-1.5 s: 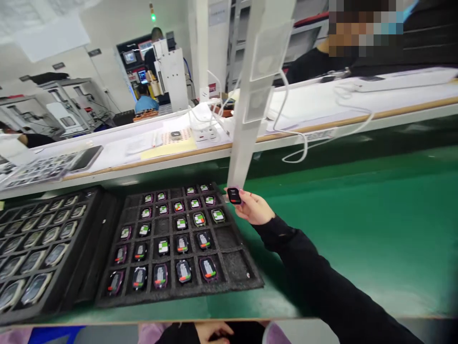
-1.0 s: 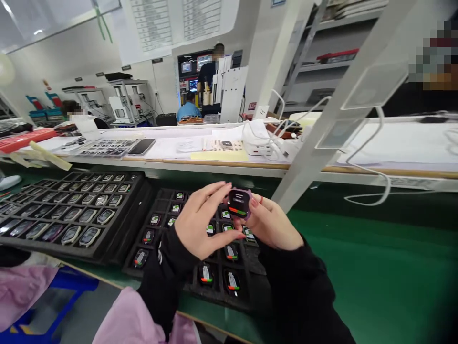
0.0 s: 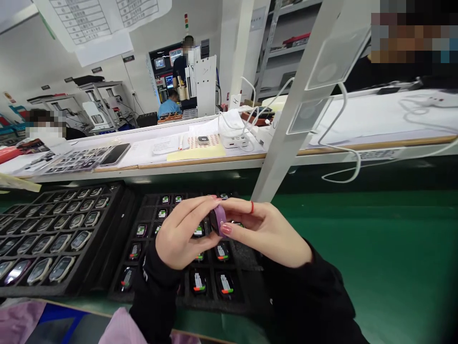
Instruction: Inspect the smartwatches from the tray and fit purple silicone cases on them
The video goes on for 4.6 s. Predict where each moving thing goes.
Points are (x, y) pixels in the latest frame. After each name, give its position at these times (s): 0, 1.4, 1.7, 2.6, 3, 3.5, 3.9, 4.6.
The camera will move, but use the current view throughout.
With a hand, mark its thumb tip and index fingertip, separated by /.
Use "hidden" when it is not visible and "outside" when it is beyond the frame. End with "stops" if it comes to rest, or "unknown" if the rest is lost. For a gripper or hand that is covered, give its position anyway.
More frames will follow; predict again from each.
purple smartwatch: (218, 221) (226, 226) (225, 223) (200, 203) (195, 197) (209, 209) (206, 206) (210, 203)
left hand: (219, 225)/(222, 202) (228, 233)/(232, 216) (224, 229)/(230, 214) (201, 212)/(205, 181) (183, 197)/(199, 178) (210, 225)/(210, 186) (212, 223)/(207, 183) (223, 225)/(206, 183)
right hand: (218, 231)/(204, 206) (232, 231)/(211, 212) (230, 225)/(220, 231) (239, 211)/(218, 200) (236, 216)/(220, 204) (222, 221)/(212, 205) (220, 219)/(210, 206) (223, 219)/(205, 195)

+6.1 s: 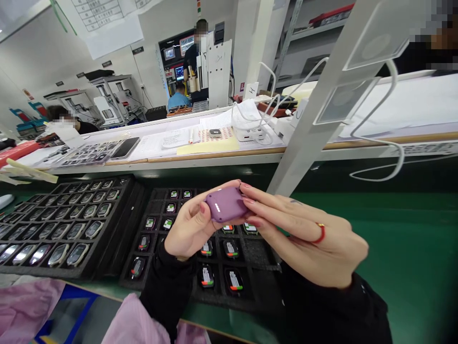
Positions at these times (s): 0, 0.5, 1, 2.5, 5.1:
purple smartwatch: (227, 204) (226, 197) (230, 200) (224, 199) (207, 196)
left hand: (209, 199)/(238, 184) (208, 187)/(235, 188) (220, 189)/(237, 190) (228, 193)/(230, 185) (215, 196)/(211, 180)
right hand: (247, 216)/(239, 206) (247, 210)/(238, 200) (247, 212)/(240, 203) (232, 206)/(226, 202) unknown

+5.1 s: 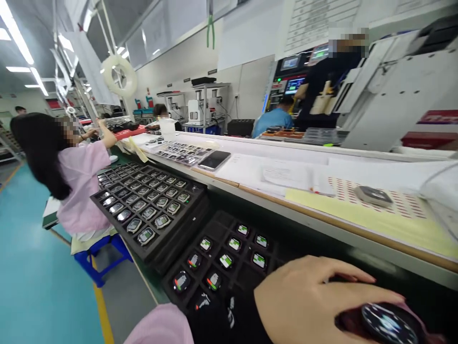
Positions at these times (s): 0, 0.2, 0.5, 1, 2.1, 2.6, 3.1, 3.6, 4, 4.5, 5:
purple smartwatch: (390, 323) (400, 328) (422, 340) outside outside outside outside outside outside outside outside

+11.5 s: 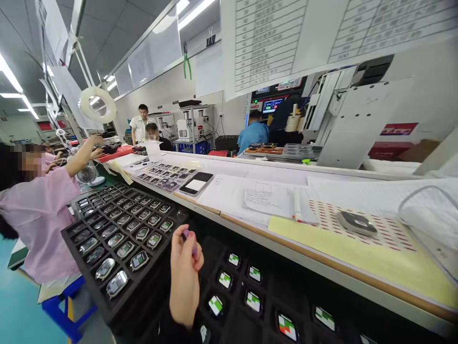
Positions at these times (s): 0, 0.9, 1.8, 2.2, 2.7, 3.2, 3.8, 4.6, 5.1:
purple smartwatch: (189, 239) (195, 262) hidden hidden hidden hidden (262, 291) (246, 335) outside
yellow sheet of red stickers: (343, 231) (343, 231) (347, 235) (334, 237) (314, 239) (309, 247) (352, 252) stops
left hand: (193, 232)/(188, 228) (201, 252)/(191, 242) (297, 263)/(302, 267) (292, 222)/(306, 241) (289, 250)/(288, 251) unknown

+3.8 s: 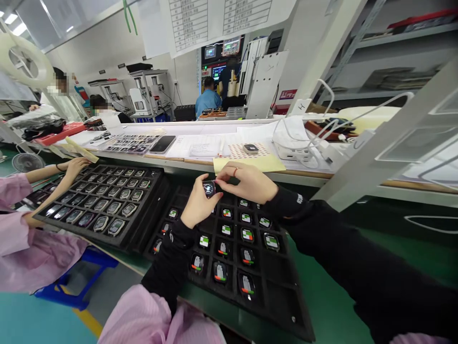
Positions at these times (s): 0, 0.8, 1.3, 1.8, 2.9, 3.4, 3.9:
purple smartwatch: (210, 188) (203, 207) (223, 204) (240, 186) (255, 195) (234, 206) (209, 232)
left hand: (219, 194)/(207, 175) (215, 214)/(205, 193) (242, 215)/(225, 188) (255, 197)/(239, 169) (262, 200)/(257, 181) (244, 217)/(234, 194) (220, 243)/(207, 217)
right hand: (218, 181)/(219, 181) (243, 202)/(244, 199) unknown

